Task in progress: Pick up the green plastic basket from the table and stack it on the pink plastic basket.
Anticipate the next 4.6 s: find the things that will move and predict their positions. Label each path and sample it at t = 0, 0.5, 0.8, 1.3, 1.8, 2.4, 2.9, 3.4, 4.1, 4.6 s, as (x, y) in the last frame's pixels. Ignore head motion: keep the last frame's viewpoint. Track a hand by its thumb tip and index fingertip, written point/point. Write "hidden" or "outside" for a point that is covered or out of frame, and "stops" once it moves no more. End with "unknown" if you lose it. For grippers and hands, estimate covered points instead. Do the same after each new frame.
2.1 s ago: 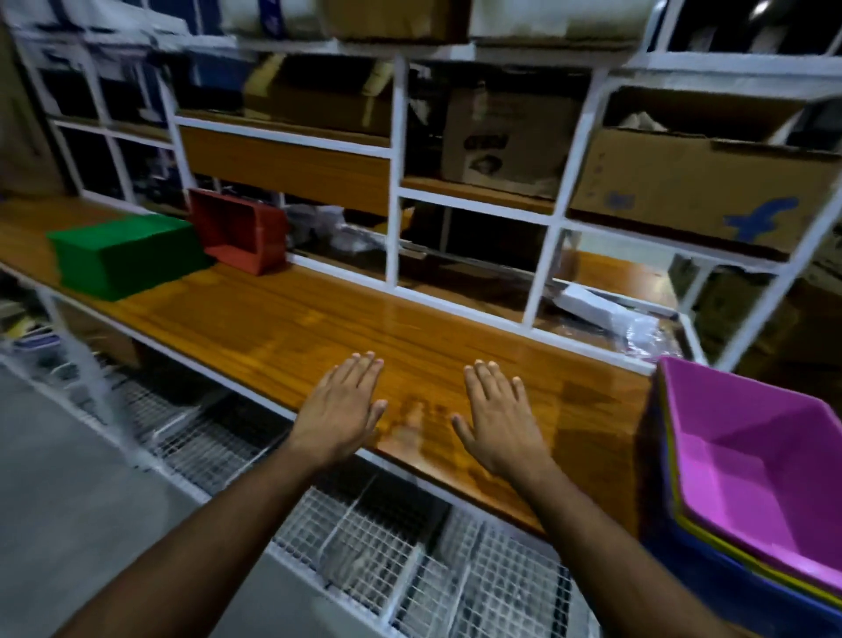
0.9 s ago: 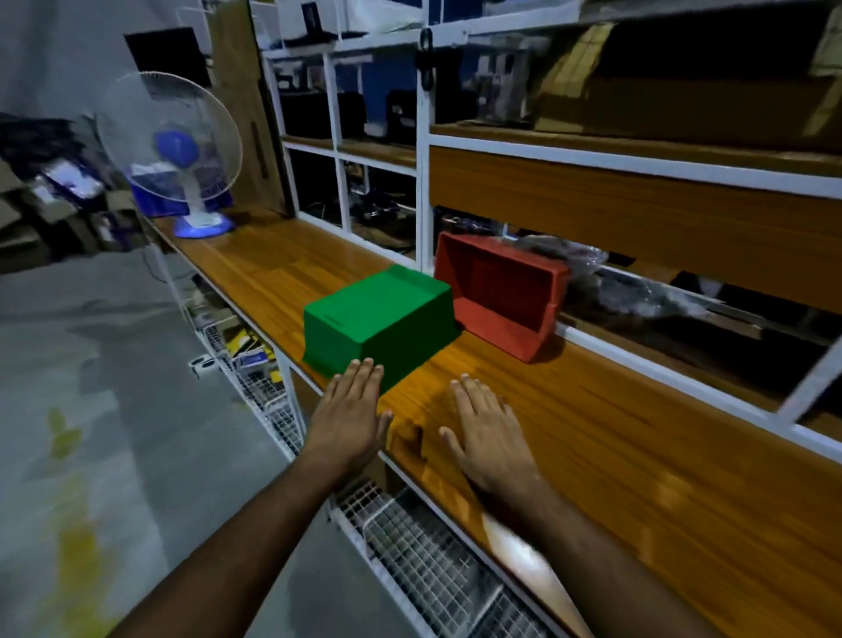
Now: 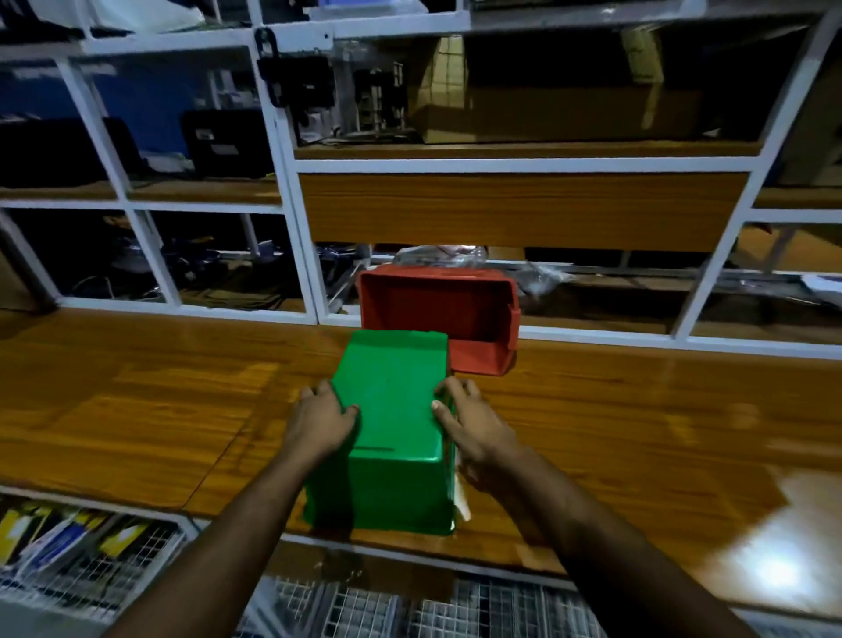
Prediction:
green plastic basket: (388, 424) (530, 446) (546, 437) (530, 435) (539, 434) (511, 435) (498, 435) (511, 455) (504, 520) (504, 481)
left hand: (354, 404)/(328, 386) (486, 420)/(468, 398) (515, 419)/(492, 390) (547, 378)/(516, 365) (505, 395)/(509, 375) (506, 356)/(495, 372) (439, 389)/(449, 394) (438, 411)/(433, 376) (526, 427)/(528, 414) (473, 391)/(476, 384)
right hand: (433, 406)/(437, 396) (589, 423)/(594, 410) (600, 404)/(599, 388) (581, 380)/(581, 363) (586, 374)/(578, 364) (580, 375)/(574, 385) (575, 438)/(573, 406) (583, 426)/(573, 406) (570, 436)/(541, 417) (589, 428)/(582, 394)

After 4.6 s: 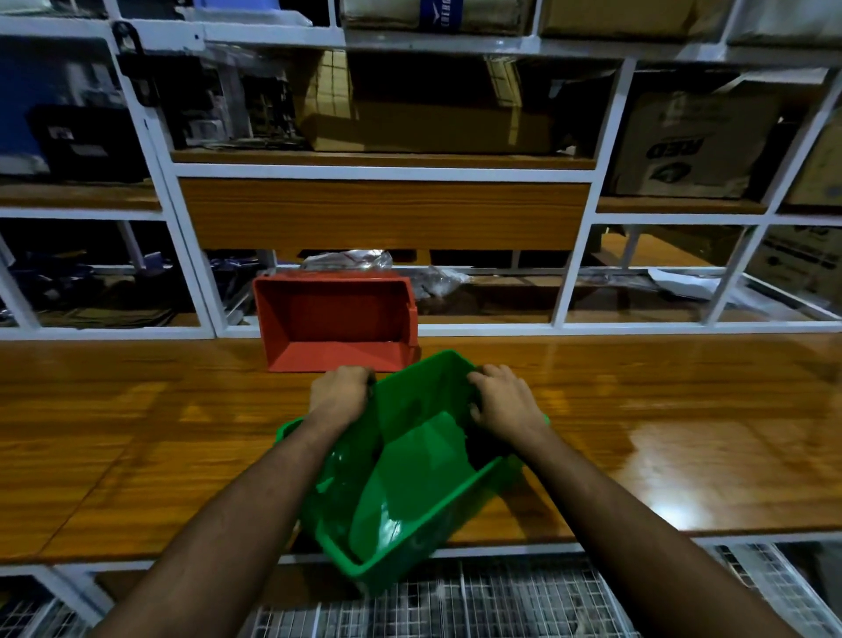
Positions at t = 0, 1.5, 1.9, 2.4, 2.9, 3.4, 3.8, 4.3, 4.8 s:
green plastic basket: (405, 467) (621, 490) outside outside outside outside outside outside outside
left hand: (369, 384)/(373, 378) (535, 426)/(554, 409) outside outside outside outside outside outside outside
right hand: (472, 404)/(466, 376) (740, 495)/(726, 477) outside outside outside outside outside outside outside

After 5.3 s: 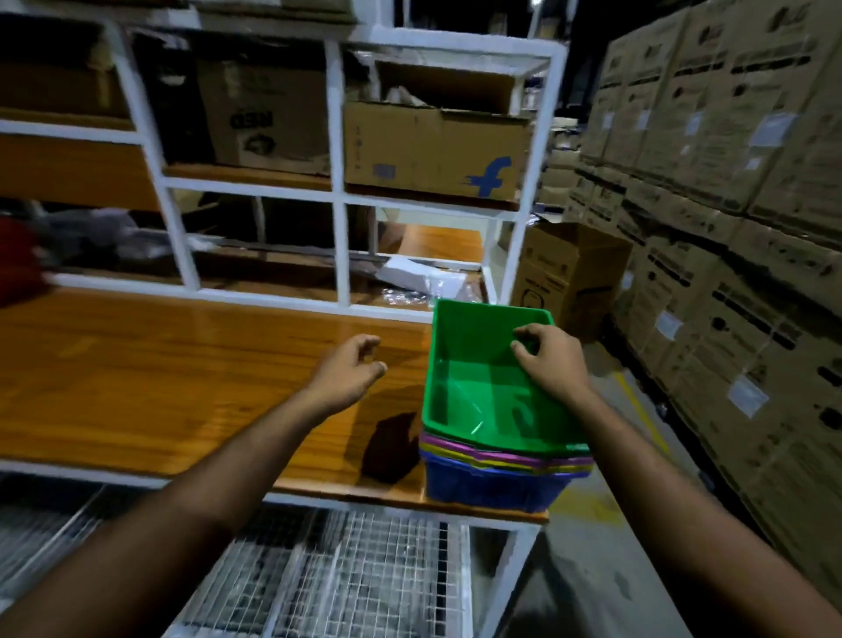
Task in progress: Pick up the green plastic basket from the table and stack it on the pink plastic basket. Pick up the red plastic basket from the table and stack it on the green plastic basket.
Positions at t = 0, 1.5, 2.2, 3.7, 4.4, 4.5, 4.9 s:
red plastic basket: (16, 260) (16, 260) (16, 260) (13, 316) (29, 375) (22, 384) (19, 398)
left hand: (384, 362)/(378, 337) outside outside outside outside outside outside
right hand: (512, 345)/(516, 334) outside outside outside outside outside outside

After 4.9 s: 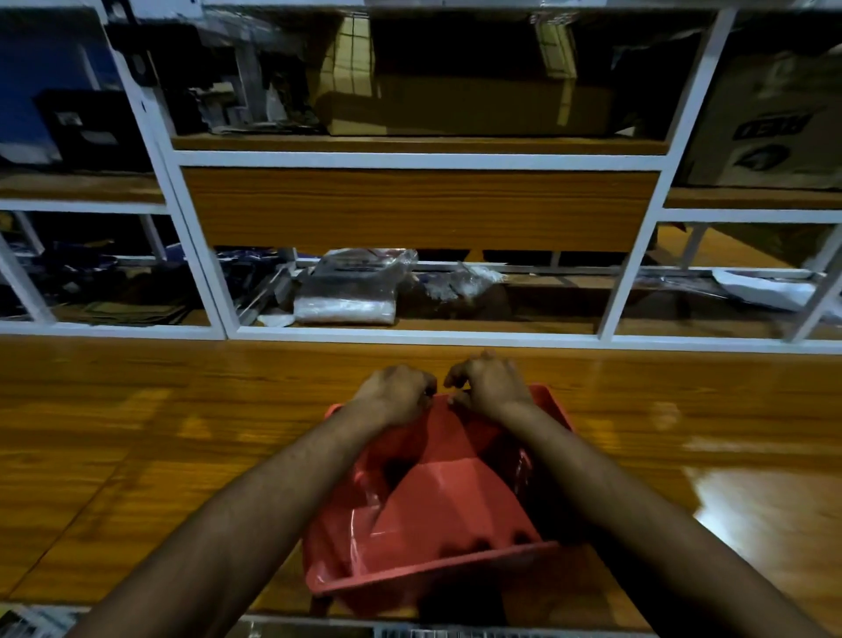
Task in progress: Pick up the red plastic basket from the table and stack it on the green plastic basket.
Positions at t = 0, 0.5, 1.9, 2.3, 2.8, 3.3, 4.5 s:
red plastic basket: (441, 497) (442, 432) outside outside hidden hidden outside
left hand: (430, 397)/(433, 390) (385, 387)/(384, 383) (805, 536)/(841, 517) outside unknown
right hand: (449, 397)/(447, 380) (511, 395)/(517, 367) outside unknown

